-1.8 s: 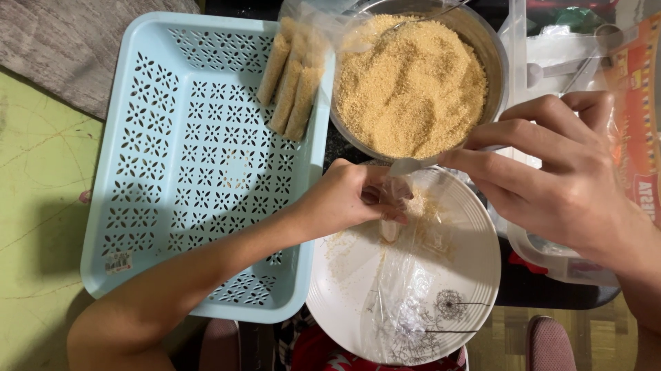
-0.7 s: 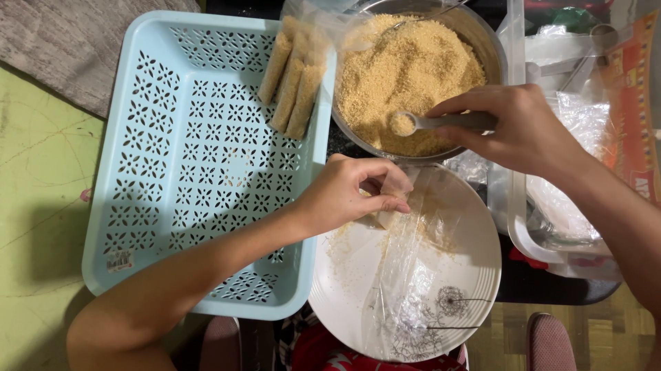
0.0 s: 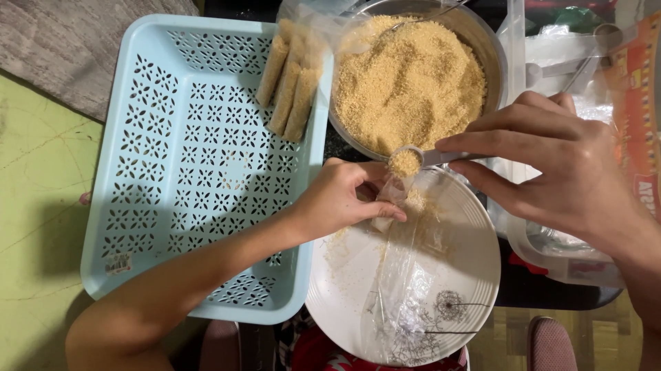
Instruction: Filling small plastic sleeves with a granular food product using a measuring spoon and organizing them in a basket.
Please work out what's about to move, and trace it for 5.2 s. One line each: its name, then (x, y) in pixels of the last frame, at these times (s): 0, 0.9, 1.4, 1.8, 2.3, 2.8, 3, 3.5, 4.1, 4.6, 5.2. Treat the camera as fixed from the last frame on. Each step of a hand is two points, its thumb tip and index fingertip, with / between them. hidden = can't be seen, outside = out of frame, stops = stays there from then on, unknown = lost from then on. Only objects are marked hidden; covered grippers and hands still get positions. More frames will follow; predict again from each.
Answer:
gray measuring spoon: (439, 157) (431, 165) (431, 118) (429, 131) (441, 149) (434, 159) (434, 160) (432, 161) (426, 166) (421, 136) (426, 139)
left hand: (405, 220)/(396, 204) (405, 218)/(389, 200) (403, 220)/(398, 197) (402, 222)/(395, 197) (399, 223)/(398, 189) (402, 222)/(392, 201) (404, 221)/(397, 196) (402, 223)/(392, 200) (402, 222)/(399, 194) (400, 212)/(391, 201) (404, 226)/(409, 212)
right hand: (449, 164)/(444, 146) (458, 154)/(439, 155) (447, 117)/(426, 107) (434, 136)/(423, 122) (447, 156)/(437, 138) (445, 161)/(439, 146) (445, 158)/(436, 147) (447, 149)/(441, 147) (444, 153)/(442, 161) (421, 153)/(409, 130) (421, 195)/(419, 191)

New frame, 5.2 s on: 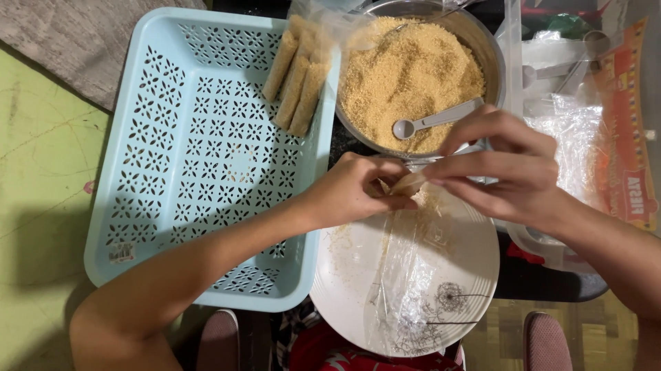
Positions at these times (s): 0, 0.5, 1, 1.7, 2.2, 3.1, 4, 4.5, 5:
clear plastic sleeve: (409, 182) (427, 160) (436, 176) (434, 176) (429, 172) (460, 158) (284, 69) stops
left hand: (413, 209)/(417, 197) (409, 202)/(410, 191) (409, 214)/(413, 203) (407, 220)/(413, 204) (412, 221)/(420, 184) (372, 201)/(384, 212) (379, 205)/(387, 213) (370, 203)/(389, 208) (403, 202)/(389, 187)
right hand: (433, 175)/(431, 170) (444, 147)/(450, 109) (486, 131)/(486, 130) (484, 130)/(487, 133) (447, 156)/(448, 162) (490, 127)/(486, 125) (297, 30)/(300, 50) (368, 63)/(371, 61) (429, 191)/(418, 179)

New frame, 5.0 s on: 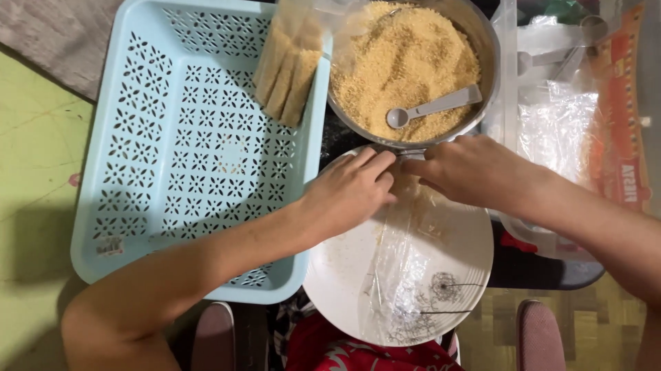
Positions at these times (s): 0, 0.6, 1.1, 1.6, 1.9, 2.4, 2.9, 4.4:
gray measuring spoon: (435, 106) (435, 106) (435, 106) (435, 106) (435, 106) (435, 106) (433, 108) (434, 77)
clear plastic sleeve: (398, 201) (396, 208) (384, 221) (394, 194) (395, 182) (387, 190) (390, 203) (392, 202)
left hand: (397, 194)/(383, 179) (375, 184)/(391, 175) (397, 200)/(390, 179) (398, 191)/(410, 187) (411, 191)/(402, 184) (402, 186)/(408, 160) (403, 211)/(409, 199) (402, 213)/(409, 199)
right hand: (423, 183)/(412, 170) (429, 169)/(405, 164) (419, 171)/(421, 181) (416, 167)/(414, 133) (413, 169)/(400, 132) (408, 181)/(410, 160) (434, 103)/(441, 95) (480, 70)/(442, 68)

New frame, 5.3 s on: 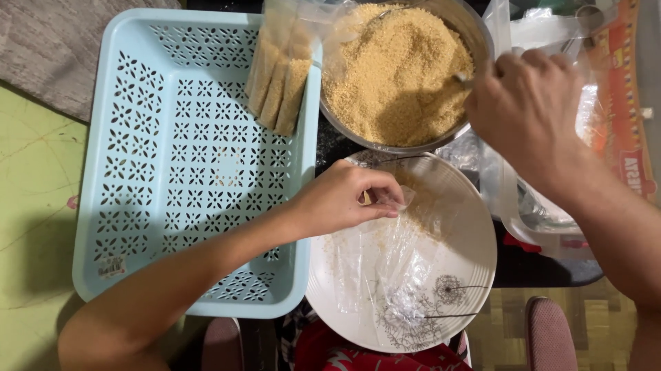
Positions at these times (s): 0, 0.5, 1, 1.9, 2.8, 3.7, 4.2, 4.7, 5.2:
gray measuring spoon: (467, 81) (422, 90) (414, 106) (421, 123) (434, 139) (424, 150) (441, 94) (432, 117) (436, 118)
clear plastic sleeve: (390, 207) (390, 206) (389, 205) (389, 200) (382, 195) (385, 190) stops
left hand: (397, 219)/(404, 206) (398, 218)/(402, 206) (398, 218)/(403, 204) (398, 210)/(401, 198) (394, 196)/(394, 184) (394, 193)/(395, 177) (399, 196)/(400, 181) (399, 196)/(396, 185) (399, 203)/(396, 190)
right hand: (501, 75)/(504, 93) (425, 79)/(440, 84) (442, 92)/(426, 107) (418, 128)/(412, 121) (440, 143)/(433, 133) (435, 132)/(427, 140) (456, 96)/(446, 86) (425, 121)/(421, 109) (430, 128)/(429, 110)

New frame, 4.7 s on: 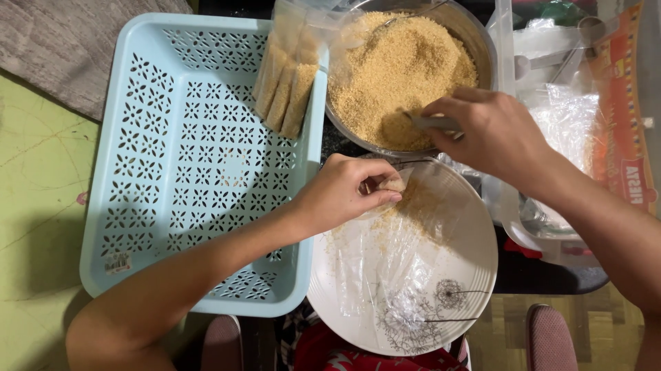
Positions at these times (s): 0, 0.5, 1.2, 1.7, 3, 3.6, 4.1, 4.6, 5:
gray measuring spoon: (434, 123) (438, 124) (439, 148) (438, 148) (428, 184) (433, 103) (423, 124) (439, 122) (447, 140)
right hand: (427, 126)/(424, 115) (432, 133)/(431, 116) (442, 154)/(433, 141) (437, 149)/(438, 145) (424, 170)/(411, 166) (449, 116)/(431, 84) (415, 131)/(411, 116) (434, 132)/(428, 114) (450, 146)/(441, 135)

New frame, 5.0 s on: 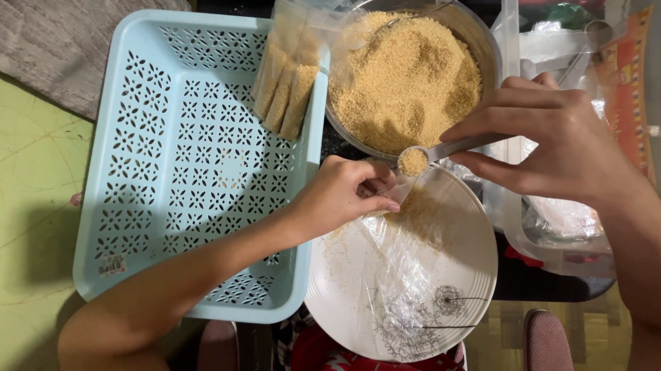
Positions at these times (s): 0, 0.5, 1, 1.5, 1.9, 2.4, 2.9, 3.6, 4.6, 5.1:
gray measuring spoon: (450, 148) (445, 151) (441, 153) (434, 158) (440, 113) (433, 121) (446, 135) (443, 152) (435, 115) (423, 127)
right hand: (453, 154)/(445, 143) (453, 152)/(446, 143) (446, 150)/(449, 144) (441, 150)/(445, 149) (450, 115)/(441, 107) (421, 132)/(415, 118) (443, 146)/(431, 127) (453, 154)/(442, 147) (456, 117)/(437, 110) (421, 126)/(412, 125)

